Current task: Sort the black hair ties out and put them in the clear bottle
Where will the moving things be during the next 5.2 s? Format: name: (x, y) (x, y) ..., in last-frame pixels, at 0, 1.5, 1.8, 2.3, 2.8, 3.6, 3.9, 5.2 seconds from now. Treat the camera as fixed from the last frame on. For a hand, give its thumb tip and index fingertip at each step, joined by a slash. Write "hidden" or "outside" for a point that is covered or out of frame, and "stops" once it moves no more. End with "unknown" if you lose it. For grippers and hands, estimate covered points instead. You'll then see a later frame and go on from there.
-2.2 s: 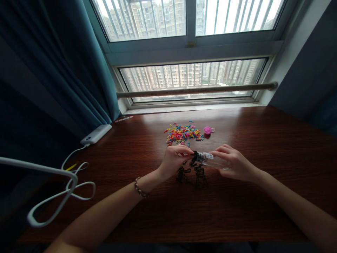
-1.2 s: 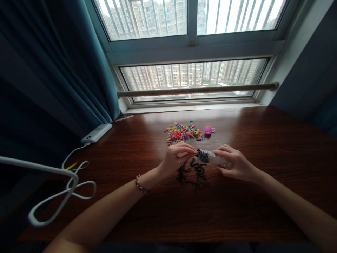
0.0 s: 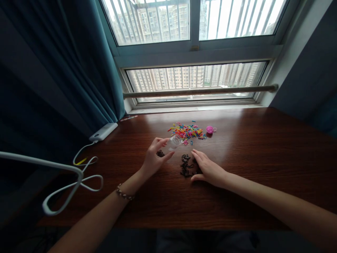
clear plastic bottle: (168, 147) (178, 155) (179, 155) (179, 156) (178, 154) (178, 154) (178, 152) (228, 137)
bunch of black hair ties: (189, 166) (195, 164) (195, 159) (192, 157) (189, 151) (184, 151) (177, 153) hidden
left hand: (173, 152)/(170, 140) (177, 160)/(177, 148) (177, 161)/(178, 149) (180, 162)/(179, 150) (180, 160)/(179, 149) (181, 160)/(179, 149) (180, 158)/(176, 148) (194, 180)/(198, 150)
right hand: (191, 180)/(191, 153) (199, 166)/(195, 166) (196, 160)/(192, 159) (192, 155)/(192, 153) (193, 153)/(192, 150) (195, 153)/(191, 144) (200, 149)/(196, 137) (224, 149)/(227, 138)

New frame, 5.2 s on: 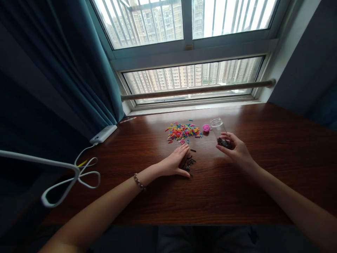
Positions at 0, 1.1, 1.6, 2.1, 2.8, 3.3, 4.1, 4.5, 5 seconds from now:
clear plastic bottle: (221, 135) (215, 145) (214, 149) (209, 155) (211, 152) (206, 154) (196, 155) (185, 154) (161, 144)
small bunch of black hair ties: (189, 164) (189, 165) (188, 160) (193, 151) (200, 151) (201, 155) (199, 159) hidden hidden
single black hair tie: hidden hidden (188, 170) (188, 170) (188, 170) (188, 170) (188, 170) (188, 165) (187, 160)
left hand: (189, 178)/(193, 148) (190, 171)/(193, 161) (187, 161)/(190, 161) (193, 154)/(193, 152) (191, 149)/(190, 141) (189, 151)/(189, 145) (177, 149)/(179, 143) (183, 159)/(181, 147) (165, 151)/(161, 142)
right hand: (218, 146)/(221, 135) (220, 156)/(217, 142) (220, 157)/(215, 145) (215, 164)/(209, 151) (214, 164)/(210, 149) (208, 168)/(204, 150) (198, 170)/(194, 153) (186, 171)/(184, 150) (188, 165)/(186, 159)

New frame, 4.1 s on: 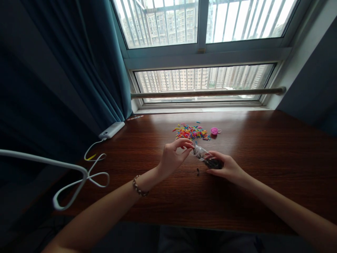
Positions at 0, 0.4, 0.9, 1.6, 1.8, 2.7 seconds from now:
clear plastic bottle: (207, 157) (198, 155) (173, 143) (181, 152) (181, 155) (192, 149)
single black hair tie: (198, 171) (197, 167) (197, 161) (193, 146) (188, 149) hidden
left hand: (191, 149)/(193, 144) (197, 160)/(194, 148) (177, 151)/(172, 141) (180, 157)/(179, 146) (183, 159)/(181, 149) (189, 167)/(184, 144)
right hand: (209, 172)/(205, 155) (198, 173)/(196, 152) (198, 167)/(196, 161) (195, 146)/(197, 146) (191, 149)/(191, 151) (190, 161)/(191, 149)

